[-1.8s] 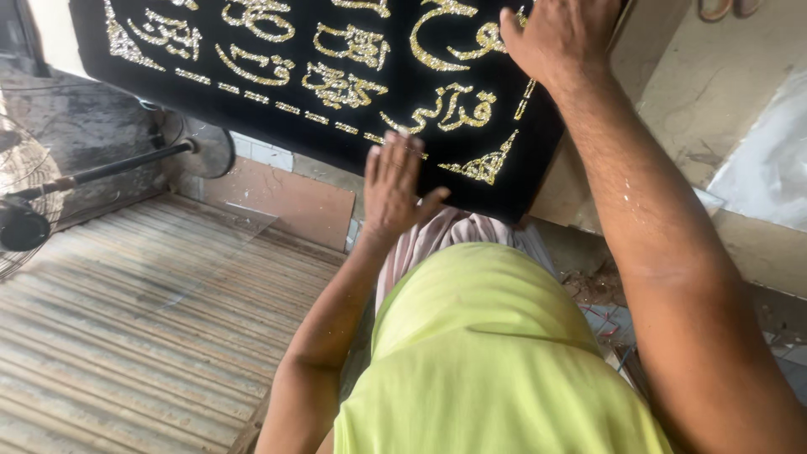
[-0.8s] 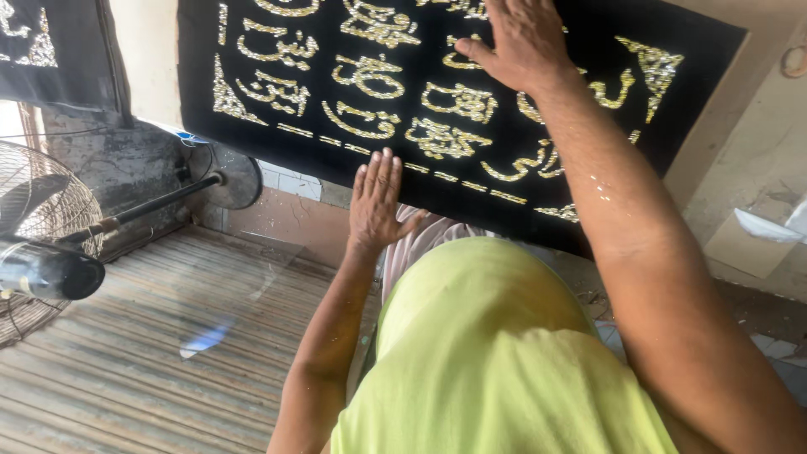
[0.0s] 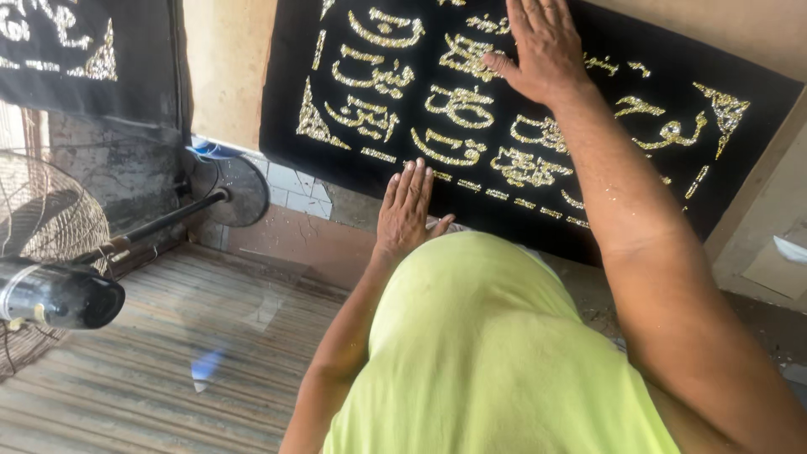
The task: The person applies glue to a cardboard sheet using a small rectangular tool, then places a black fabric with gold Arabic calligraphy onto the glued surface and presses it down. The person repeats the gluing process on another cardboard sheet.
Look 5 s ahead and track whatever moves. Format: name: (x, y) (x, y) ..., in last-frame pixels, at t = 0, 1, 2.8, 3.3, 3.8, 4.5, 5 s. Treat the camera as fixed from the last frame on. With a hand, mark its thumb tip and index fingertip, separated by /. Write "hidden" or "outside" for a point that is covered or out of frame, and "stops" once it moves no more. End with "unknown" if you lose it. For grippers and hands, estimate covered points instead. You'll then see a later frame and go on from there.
black fabric panel with gold Arabic calligraphy: (504, 126) (465, 102) (442, 90) (452, 80) (468, 79) (495, 109) (563, 127)
left hand: (452, 218)/(426, 168) (331, 173)/(279, 131) (303, 166)/(269, 117) (309, 166)/(272, 116) (300, 159)/(270, 117) (309, 159)/(273, 132) (506, 113)/(478, 63)

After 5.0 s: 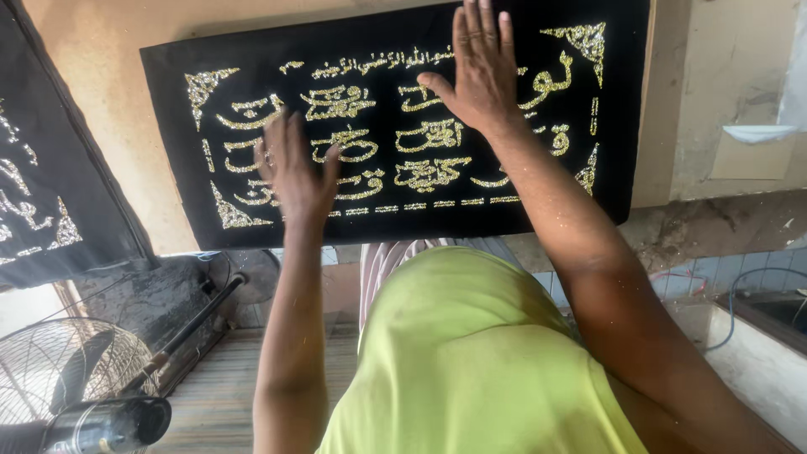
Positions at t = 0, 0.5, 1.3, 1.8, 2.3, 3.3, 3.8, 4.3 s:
black fabric panel with gold Arabic calligraphy: (397, 129) (358, 130) (359, 112) (337, 110) (342, 126) (325, 164) (321, 174) (326, 175)
left hand: (337, 145)/(288, 117) (346, 74)/(296, 21) (215, 59)/(151, 22) (155, 67)/(111, 23) (166, 81)/(94, 41) (365, 247)/(339, 202) (384, 262)/(342, 204) (269, 261)/(191, 239)
right hand: (424, 73)/(471, 5) (430, 57)/outside (390, 56)/outside (446, 27)/outside unknown

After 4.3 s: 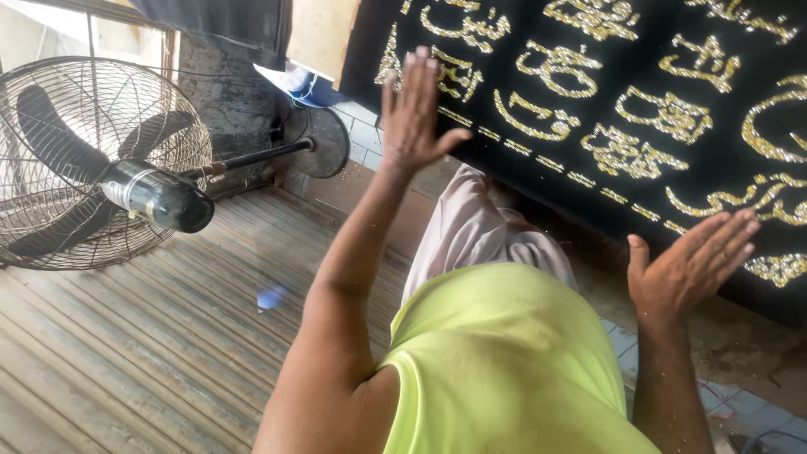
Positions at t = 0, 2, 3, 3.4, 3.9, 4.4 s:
black fabric panel with gold Arabic calligraphy: (605, 95) (646, 143) (543, 100) (542, 95) (554, 93) (550, 111)
left hand: (468, 135)/(426, 64) (341, 67)/(358, 82) (444, 137)/(444, 139) (522, 199)/(525, 195) (501, 204)/(500, 193) (348, 130)/(361, 119)
right hand: (635, 235)/(729, 216) outside unknown

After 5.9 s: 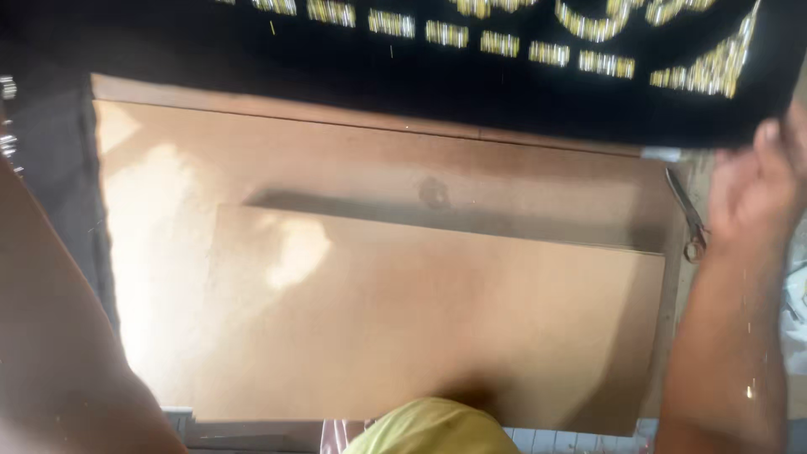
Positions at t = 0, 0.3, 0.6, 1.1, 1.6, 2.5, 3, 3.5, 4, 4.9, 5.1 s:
black fabric panel with gold Arabic calligraphy: (467, 50) outside outside outside (419, 97) (419, 97) (419, 97) hidden hidden hidden hidden
small rectangular glue spreader card: (741, 435) (741, 435) (741, 435) (741, 435) (741, 435) (678, 425) outside (743, 390) (721, 395) (599, 451) (567, 421)
right hand: (761, 138)/(779, 104) outside outside outside (741, 129)/(764, 136) outside outside (793, 428)/(797, 414) (765, 439)/(763, 424) outside outside

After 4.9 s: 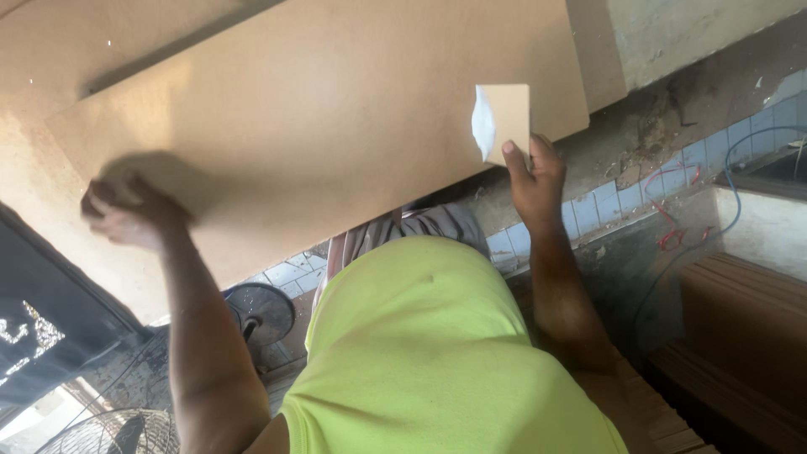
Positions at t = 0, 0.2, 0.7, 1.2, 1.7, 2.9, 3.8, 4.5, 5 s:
small rectangular glue spreader card: (502, 124) (456, 121) (428, 144) (268, 227) (197, 226) (158, 236) (177, 214) (248, 221) (351, 94)
left hand: (128, 182)/(101, 188) (108, 206)/(109, 210) (90, 184)/(93, 188) (107, 162)/(108, 158) (134, 150)/(131, 144) (123, 154)/(120, 150) (139, 147)/(132, 142) (168, 134)/(160, 131) (165, 140)/(158, 138)
right hand: (506, 144)/(505, 131) (475, 151)/(471, 128) (453, 170)/(452, 148) (308, 238)/(310, 238) (253, 232)/(240, 219) (236, 249)/(213, 238) (244, 215)/(232, 213) (305, 223)/(303, 217) (375, 115)/(374, 122)

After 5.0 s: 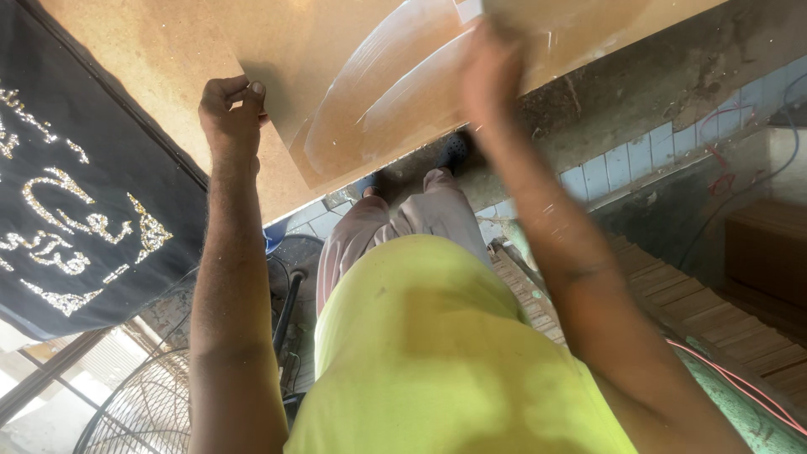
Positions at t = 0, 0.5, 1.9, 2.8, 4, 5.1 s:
small rectangular glue spreader card: (469, 13) (425, 31) (596, 125) (626, 84) (372, 163) (708, 205)
brown cardboard sheet: (454, 57) (454, 57) (427, 55) (383, 62) (430, 71) (514, 69)
left hand: (259, 83)/(251, 83) (259, 84)/(249, 78) (197, 111)/(186, 116) (453, 191)/(460, 189) (318, 91)/(297, 54) (336, 148)/(277, 103)
right hand: (480, 44)/(477, 53) (428, 39)/(424, 25) (604, 145)/(603, 127) (631, 107)/(626, 94) (403, 170)/(401, 166) (707, 222)/(699, 205)

